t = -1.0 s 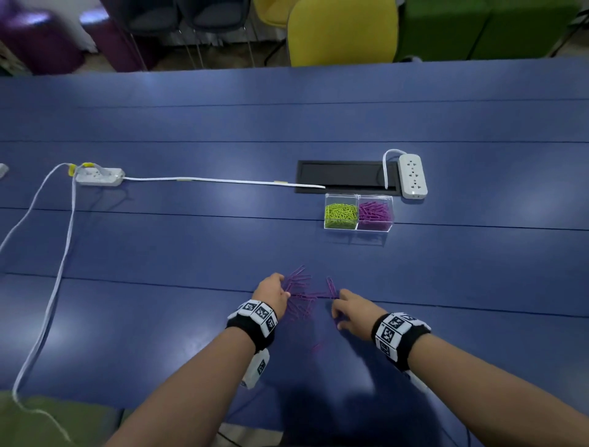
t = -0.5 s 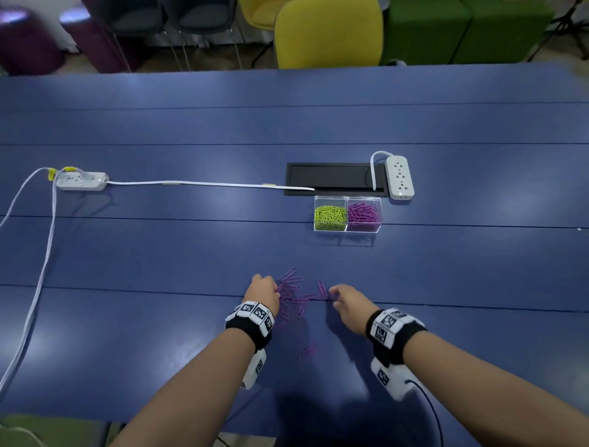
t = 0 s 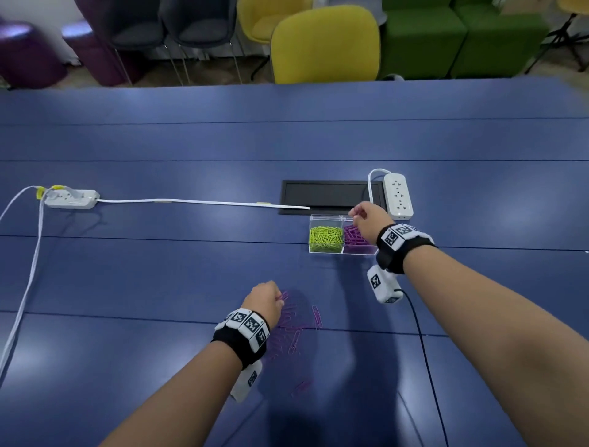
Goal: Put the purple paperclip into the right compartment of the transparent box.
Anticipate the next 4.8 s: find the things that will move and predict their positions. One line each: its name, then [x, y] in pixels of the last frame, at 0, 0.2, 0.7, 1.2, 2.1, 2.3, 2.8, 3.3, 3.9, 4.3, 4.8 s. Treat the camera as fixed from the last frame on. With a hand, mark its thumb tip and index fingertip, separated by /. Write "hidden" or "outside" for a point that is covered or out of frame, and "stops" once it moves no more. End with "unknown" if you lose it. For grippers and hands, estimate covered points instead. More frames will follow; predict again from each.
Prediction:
small bunch of purple paperclips: [283, 296] [306, 263] [363, 232] hidden hidden hidden hidden hidden hidden hidden hidden
small bunch of purple paperclips: hidden hidden hidden hidden [307, 314] [315, 311] [310, 315] [326, 293] [353, 232] hidden hidden
small bunch of purple paperclips: hidden hidden hidden hidden hidden [276, 309] [281, 338] [280, 336] [309, 270] [363, 230] hidden
left hand: [280, 296]/[278, 296] [304, 265]/[303, 263] [362, 235]/[361, 230] [285, 306]/[275, 287] [279, 303]/[280, 299] [269, 307]/[270, 308] [271, 338]/[275, 323] [271, 332]/[271, 328] [311, 270]/[308, 270] [363, 229]/[362, 228] [300, 263]/[304, 258]
right hand: [358, 216]/[351, 218] [361, 228]/[349, 226] [362, 290]/[351, 289] [316, 311]/[316, 306] [318, 312]/[314, 308] [323, 308]/[319, 306] [307, 320]/[311, 311] [327, 296]/[325, 289] [363, 232]/[353, 232] [379, 260]/[373, 258] [326, 304]/[315, 291]

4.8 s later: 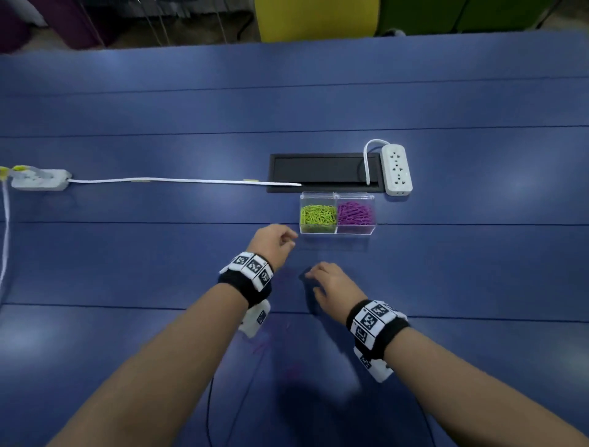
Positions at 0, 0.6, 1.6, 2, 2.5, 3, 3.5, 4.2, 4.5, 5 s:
small bunch of purple paperclips: hidden hidden [267, 315] [258, 338] [267, 342] [282, 338] [298, 362] [267, 286] [303, 233] [361, 206]
left hand: [290, 246]/[294, 240] [260, 335]/[264, 307] [259, 320]/[260, 318] [255, 326]/[256, 334] [266, 344]/[265, 342] [276, 344]/[282, 340] [297, 369]/[292, 358] [273, 291]/[267, 292] [306, 235]/[305, 236] [359, 210]/[360, 204]
right hand: [318, 288]/[306, 275] [282, 292]/[278, 290] [301, 287]/[290, 281] [290, 323]/[284, 316] [290, 330]/[292, 320] [308, 324]/[304, 319] [309, 275]/[312, 286] [299, 292]/[297, 285] [322, 275]/[323, 279] [379, 199]/[376, 203]

